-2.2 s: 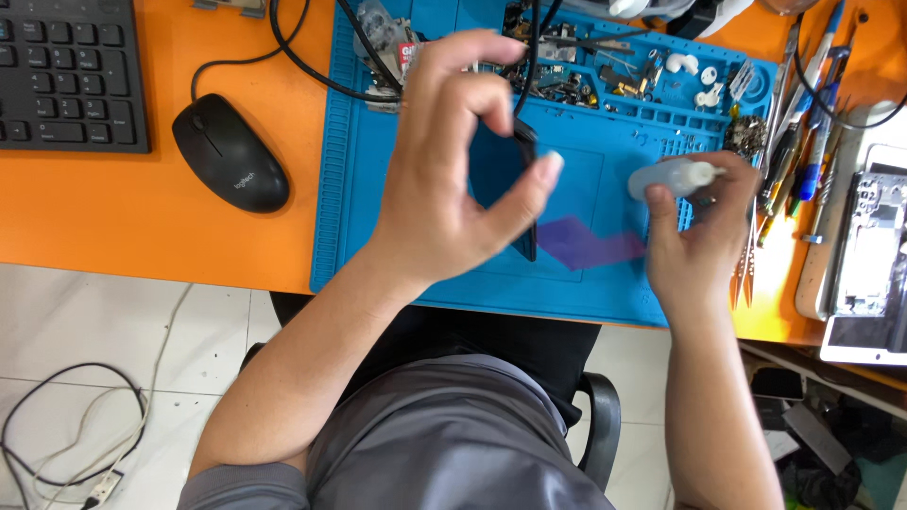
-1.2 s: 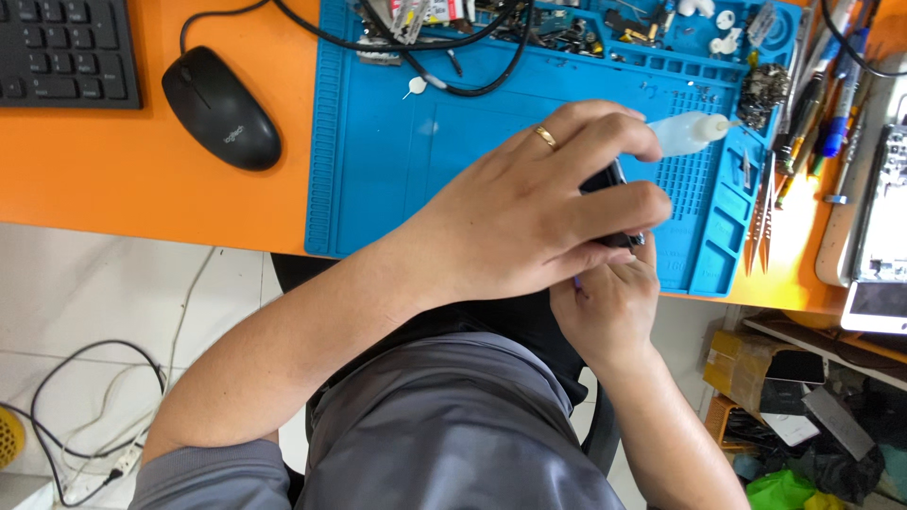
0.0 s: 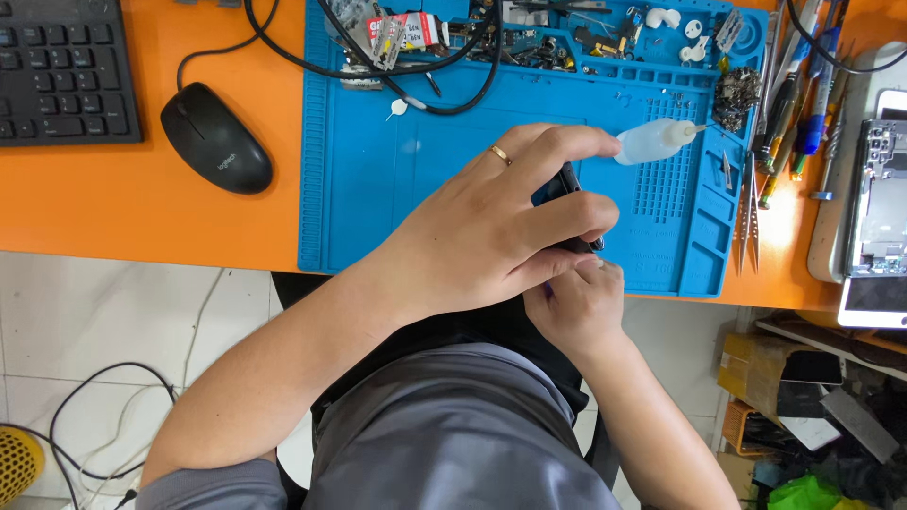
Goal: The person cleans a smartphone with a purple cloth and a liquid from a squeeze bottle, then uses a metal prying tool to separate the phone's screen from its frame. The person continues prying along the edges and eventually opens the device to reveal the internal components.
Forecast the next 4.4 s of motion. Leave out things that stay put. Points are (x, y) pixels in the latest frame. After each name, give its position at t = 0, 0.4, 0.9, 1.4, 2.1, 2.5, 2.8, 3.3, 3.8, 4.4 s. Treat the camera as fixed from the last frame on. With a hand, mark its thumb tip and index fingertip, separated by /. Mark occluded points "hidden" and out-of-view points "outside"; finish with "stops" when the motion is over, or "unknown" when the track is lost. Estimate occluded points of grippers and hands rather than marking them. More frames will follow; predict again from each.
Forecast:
black smartphone: (570, 201) (569, 200) (560, 204) (515, 193) (482, 220) (429, 218) (432, 219) (423, 220) (436, 220) (426, 223)
thin purple sheet: (554, 289) (554, 288) hidden hidden hidden (502, 249) (493, 243) (478, 245) (494, 243) hidden
left hand: (592, 242)/(593, 231) (593, 243)/(596, 223) (597, 251)/(592, 233) (563, 237)/(538, 215) (457, 184)/(423, 177) (382, 180)/(355, 187) (438, 225)/(418, 217) (439, 239)/(453, 231) (450, 236)/(456, 231) (493, 251)/(452, 233)
right hand: (555, 263)/(557, 288) (543, 262)/(546, 278) (530, 266)/(537, 274) (534, 251)/(537, 269) (531, 283)/(562, 291) (514, 263)/(537, 267) (514, 264)/(536, 267) (533, 258)/(564, 281) (535, 269)/(537, 261) (518, 264)/(545, 271)

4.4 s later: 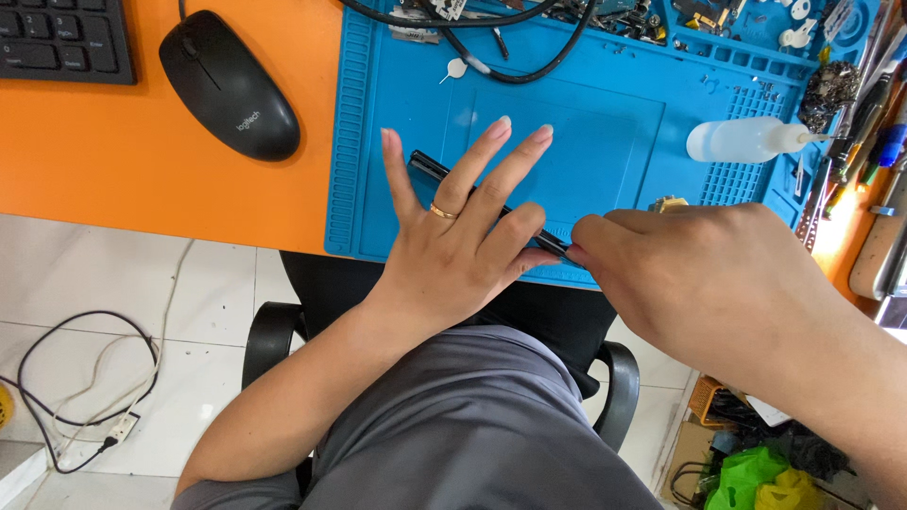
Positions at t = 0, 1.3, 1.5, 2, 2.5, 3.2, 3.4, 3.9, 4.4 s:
thin purple sheet: hidden (581, 274) (584, 276) (662, 276) (630, 270) (624, 266) (612, 263) stops
left hand: (574, 249)/(526, 223) (559, 235)/(540, 233) (569, 249)/(542, 232) (555, 245)/(540, 239) (551, 229)/(541, 239) (571, 237)/(546, 232) (565, 240)/(549, 232) stops
right hand: (592, 263)/(623, 273) (601, 288)/(605, 283) (592, 288)/(610, 292) (605, 270)/(594, 256) (588, 264)/(588, 258) (586, 262)/(598, 256) (590, 259)/(610, 266) (609, 263)/(637, 278) (613, 277)/(628, 280)

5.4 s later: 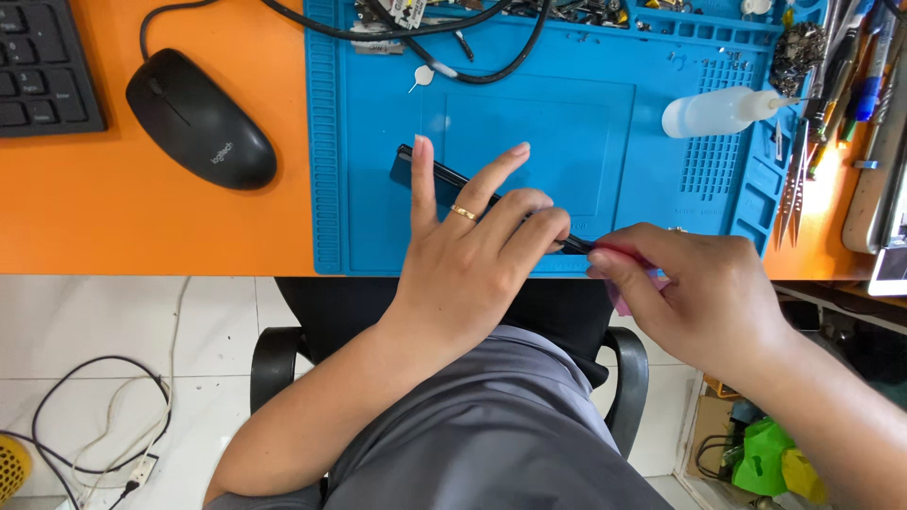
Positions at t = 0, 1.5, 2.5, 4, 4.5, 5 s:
thin purple sheet: (632, 289) (598, 263) (610, 298) (577, 283) (622, 288) (611, 285)
right hand: (605, 262)/(599, 259) (602, 265)/(623, 273) (605, 268)/(598, 268) (574, 274)/(575, 274) (601, 262)/(602, 273) (595, 264)/(591, 269)

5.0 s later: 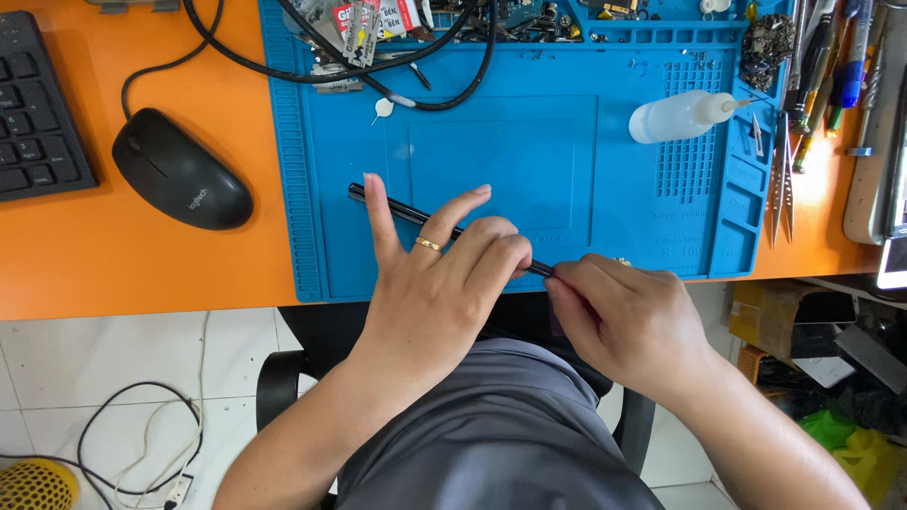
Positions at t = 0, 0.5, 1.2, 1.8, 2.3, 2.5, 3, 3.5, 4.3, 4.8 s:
thin purple sheet: (578, 302) (592, 298) (556, 290) (578, 299) (571, 295) (562, 289) hidden hidden (580, 303) (557, 294)

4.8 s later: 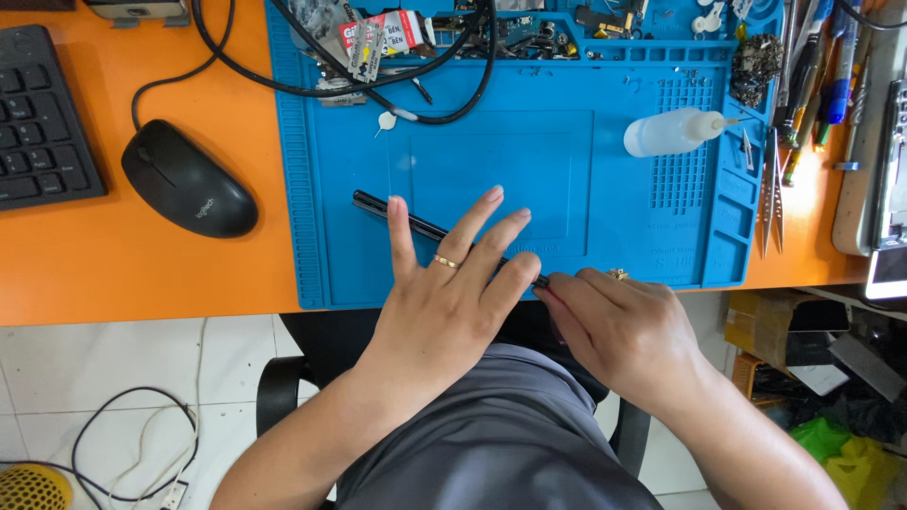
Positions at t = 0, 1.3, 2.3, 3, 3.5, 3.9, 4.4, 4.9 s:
black smartphone: (452, 241) (463, 204) (467, 206) (452, 250) stops
clear squeeze bottle: (672, 132) (662, 231) (661, 246) (664, 161) stops
thin purple sheet: (556, 303) (584, 273) (584, 273) (563, 320) (554, 311) (557, 317) (561, 324) (562, 330)
left hand: (522, 274)/(526, 268) (536, 220)/(539, 217) (511, 213)/(546, 220) (508, 278)/(521, 282) (508, 283)/(524, 280) (514, 289)/(523, 283) stops
right hand: (547, 298)/(555, 297) (631, 251)/(646, 200) (625, 270)/(647, 215) (536, 316)/(540, 292) (539, 297)/(545, 301) (536, 298)/(540, 308) (547, 300)/(550, 310) (557, 307)/(549, 309)

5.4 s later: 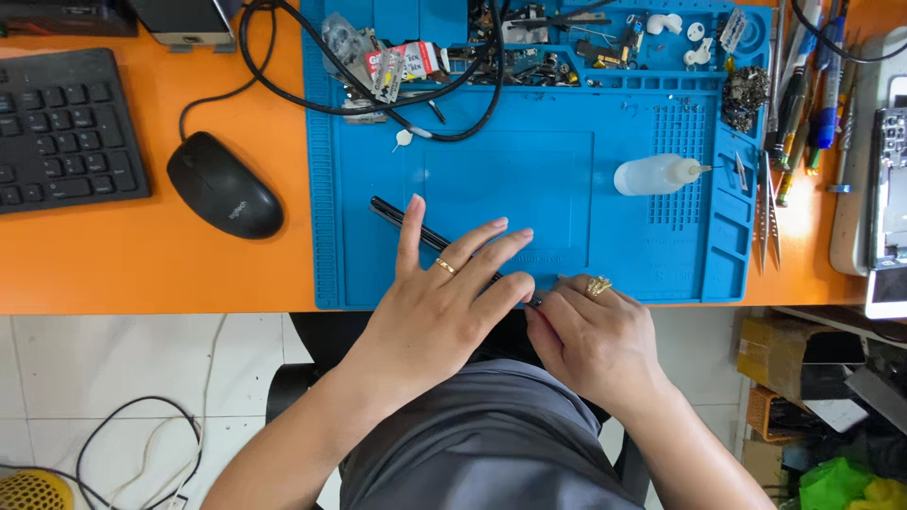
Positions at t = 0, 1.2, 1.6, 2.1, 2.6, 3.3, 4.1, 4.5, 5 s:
thin purple sheet: hidden (528, 321) (528, 311) (571, 302) (656, 236) stops
left hand: (513, 296)/(518, 289) (506, 294)/(518, 286) (506, 297)/(514, 288) (471, 269)/(461, 262) (462, 255)/(447, 247) (464, 262)/(448, 256) (450, 259)/(443, 264) (442, 270)/(431, 288) (429, 308)/(412, 326)
right hand: (533, 302)/(543, 318) (518, 301)/(541, 319) (520, 304)/(539, 313) (580, 310)/(570, 305) (637, 310)/(624, 292) (488, 280)/(460, 254) (497, 272)/(472, 231) (505, 250)/(482, 220) (483, 219)/(482, 195)

